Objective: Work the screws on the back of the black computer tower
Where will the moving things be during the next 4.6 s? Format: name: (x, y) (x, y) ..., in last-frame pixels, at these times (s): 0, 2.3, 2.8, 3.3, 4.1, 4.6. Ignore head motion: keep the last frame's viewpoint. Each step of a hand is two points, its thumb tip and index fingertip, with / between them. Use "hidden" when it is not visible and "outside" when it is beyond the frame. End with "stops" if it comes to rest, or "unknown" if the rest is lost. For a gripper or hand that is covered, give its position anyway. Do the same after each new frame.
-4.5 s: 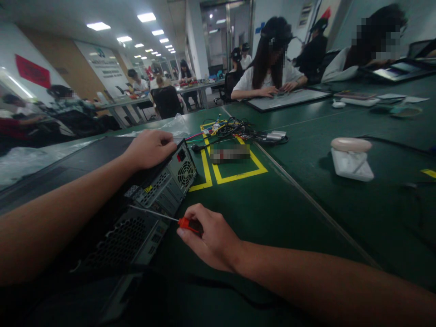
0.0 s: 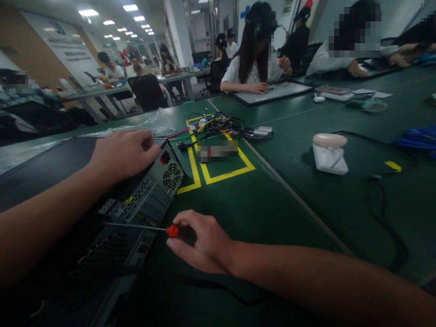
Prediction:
right hand: (166, 243)/(169, 229) (168, 232)/(167, 231) (167, 232)/(168, 230) (167, 236)/(173, 229) (170, 239)/(172, 230) (167, 241)/(172, 231)

